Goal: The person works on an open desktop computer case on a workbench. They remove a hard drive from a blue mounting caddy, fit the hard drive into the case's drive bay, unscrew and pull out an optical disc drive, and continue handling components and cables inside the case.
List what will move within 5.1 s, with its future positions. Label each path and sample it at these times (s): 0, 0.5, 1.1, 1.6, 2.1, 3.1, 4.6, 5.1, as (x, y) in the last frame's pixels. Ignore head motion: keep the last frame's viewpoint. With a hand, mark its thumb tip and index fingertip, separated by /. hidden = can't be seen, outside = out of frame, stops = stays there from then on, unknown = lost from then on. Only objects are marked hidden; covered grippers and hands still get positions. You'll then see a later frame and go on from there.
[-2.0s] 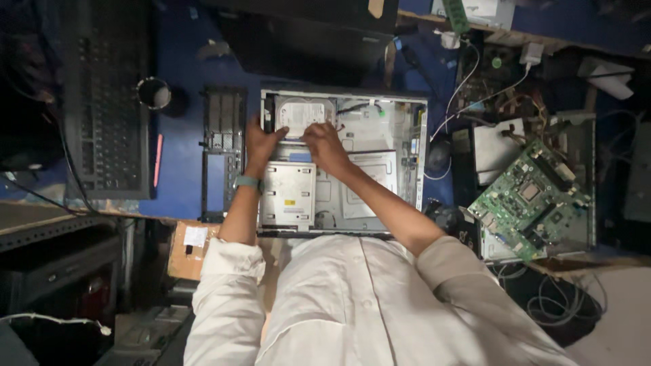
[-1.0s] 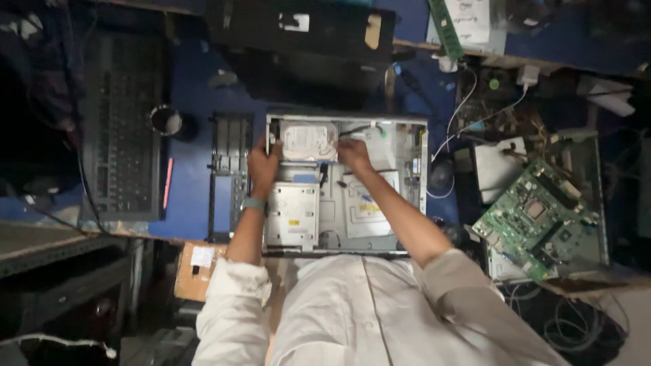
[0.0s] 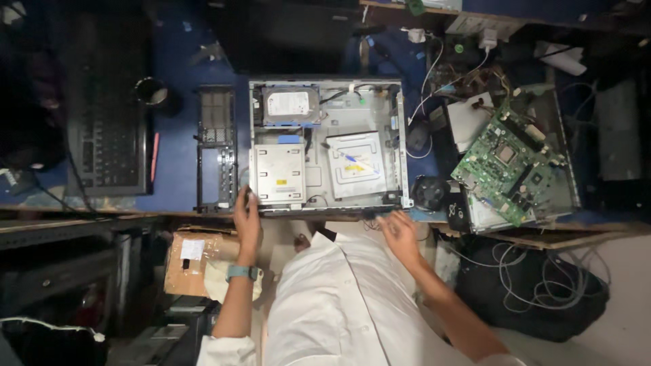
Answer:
white and blue toothbrush: (357, 163) (357, 163) (357, 163) (352, 142) (346, 121) (350, 127) (344, 145) (376, 116)
black smartphone: hidden hidden hidden hidden (520, 254) (584, 224) hidden hidden
left hand: (252, 191)/(245, 181) (264, 272)/(261, 279) (333, 170)/(342, 153) (336, 159)/(344, 150) (329, 150)/(340, 138) (334, 155)/(346, 147) (326, 179)/(334, 173) (353, 149)/(362, 147)
right hand: (379, 219)/(385, 224) (390, 290)/(381, 285) (368, 264)/(357, 254) (412, 266)/(405, 267) (565, 245)/(509, 235) (627, 218)/(566, 205) (395, 262)/(396, 249) (394, 244)/(392, 241)

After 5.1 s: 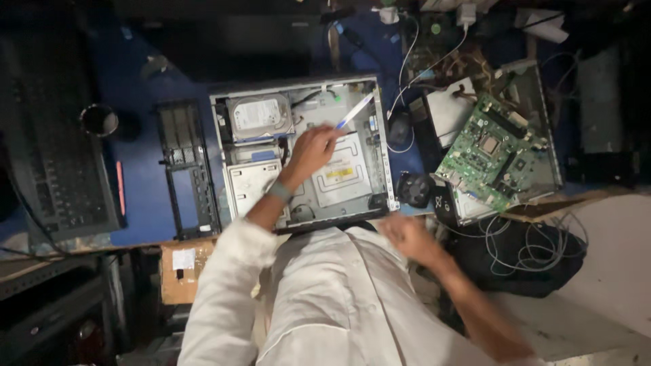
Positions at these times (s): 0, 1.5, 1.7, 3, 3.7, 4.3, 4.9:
white and blue toothbrush: (353, 113) outside (370, 11) (318, 102) (217, 292) (399, 130) (387, 141)
left hand: (333, 140)/(342, 135) (352, 10)/(363, 14) (356, 37)/(365, 36) (462, 274)/(513, 252) (294, 107)/(286, 104) (224, 135)/(211, 126) (247, 174)/(230, 157)
right hand: (384, 231)/(382, 227) (319, 298)/(316, 283) (331, 328)/(321, 330) (323, 106)/(327, 96) (264, 301)/(259, 272) (389, 147)/(388, 150) (385, 163)/(392, 151)

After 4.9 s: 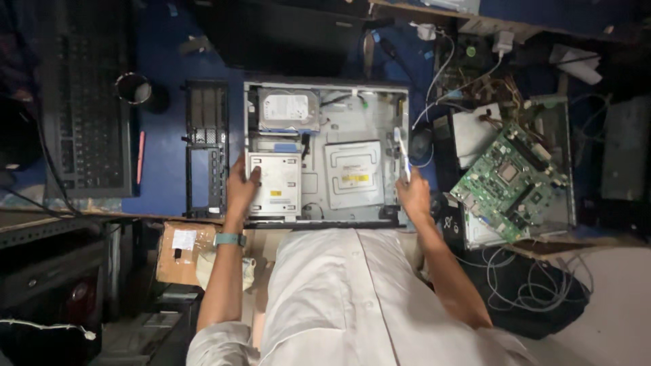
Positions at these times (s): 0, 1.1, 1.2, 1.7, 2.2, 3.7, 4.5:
silver optical disc drive: (354, 174) (361, 175) (360, 173) (362, 169) (349, 147) (347, 129) (353, 160)
white and blue toothbrush: (403, 155) (388, 163) (378, 157) (396, 136) (463, 171) (389, 144) (389, 144)
left hand: (260, 165)/(247, 146) (353, 181)/(336, 156) (353, 177)/(329, 157) (338, 157)/(330, 146) (302, 125)/(318, 122) (285, 113)/(323, 111) (250, 108)/(328, 116)
right hand: (398, 176)/(407, 166) (384, 171)/(389, 152) (377, 166)/(383, 154) (386, 157)/(386, 153) (446, 170)/(448, 162) (352, 207)/(380, 150) (355, 211)/(383, 178)

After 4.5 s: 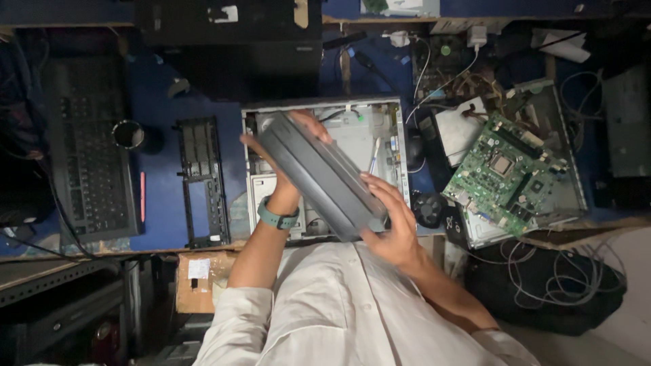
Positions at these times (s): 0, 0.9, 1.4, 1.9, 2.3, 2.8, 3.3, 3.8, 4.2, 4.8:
silver optical disc drive: (321, 177) (322, 205) (350, 191) (365, 194) (372, 191) (359, 190) (368, 197) (330, 201) (343, 151) (353, 144)
left hand: (235, 138)/(311, 134) (218, 133)/(308, 165) (274, 110)/(325, 119) (302, 206)/(296, 167) (327, 202)/(313, 163) (332, 203)/(299, 165) (335, 210)/(312, 174) (230, 191)/(296, 180) (269, 147)/(277, 109) (312, 144)/(327, 139)
right hand: (352, 223)/(372, 188) (339, 248)/(349, 221) (395, 186)/(398, 156) (414, 207)/(421, 172) (418, 204)/(421, 172) (402, 204)/(414, 169) (411, 212)/(423, 179) (410, 175)/(385, 157) (403, 164)/(388, 145) (404, 170)/(394, 146)

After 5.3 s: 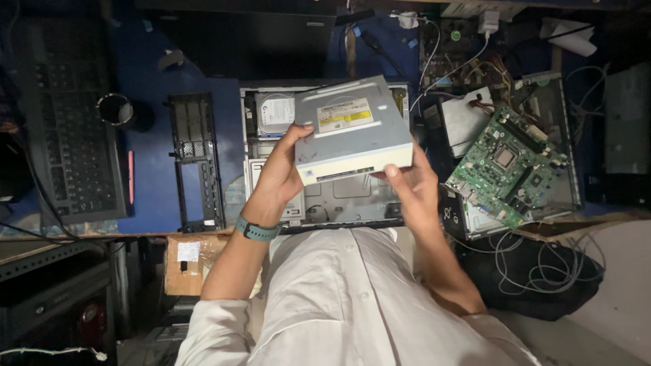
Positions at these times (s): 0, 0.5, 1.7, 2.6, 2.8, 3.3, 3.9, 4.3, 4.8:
silver optical disc drive: (352, 128) (347, 152) (368, 192) (322, 164) (319, 168) (348, 168) (349, 191) (351, 191) (347, 205)
left hand: (309, 128)/(325, 118) (312, 150)/(299, 118) (332, 198)/(329, 178) (274, 133)/(290, 138) (284, 130)/(298, 138) (306, 143)/(311, 132) (344, 209)/(347, 164) (347, 205)/(349, 164) (327, 173)/(330, 183)
right hand: (397, 166)/(396, 133) (381, 166)/(384, 141) (405, 207)/(409, 179) (341, 192)/(348, 148) (333, 200)/(333, 148) (359, 182)/(374, 130) (359, 217)/(360, 167) (360, 217)/(362, 168) (359, 226)/(350, 186)

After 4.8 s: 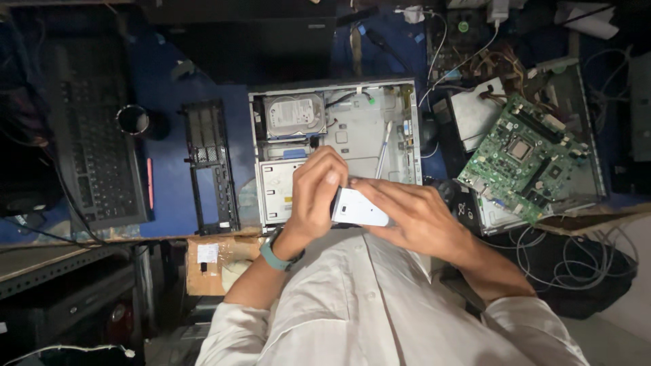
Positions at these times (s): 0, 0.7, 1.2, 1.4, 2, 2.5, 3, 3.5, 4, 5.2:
silver optical disc drive: (356, 203) (359, 206) (358, 200) (354, 201) (355, 197) (369, 155) (355, 161) (356, 152) (368, 169) (231, 187)
left hand: (334, 173)/(338, 183) (345, 167)/(339, 189) (319, 169)/(314, 171) (317, 162)/(311, 171) (308, 153)/(305, 166) (353, 175)/(327, 148) (361, 181)/(333, 158) (340, 157)/(321, 134) (337, 197)/(317, 140) (205, 188)/(203, 183)
right hand: (371, 225)/(359, 185) (373, 230)/(356, 190) (378, 220)/(370, 177) (376, 221)/(368, 180) (385, 216)/(376, 179) (404, 164)/(425, 124) (387, 169)/(380, 140) (395, 146)/(406, 107) (401, 169)/(394, 155) (342, 197)/(343, 180)

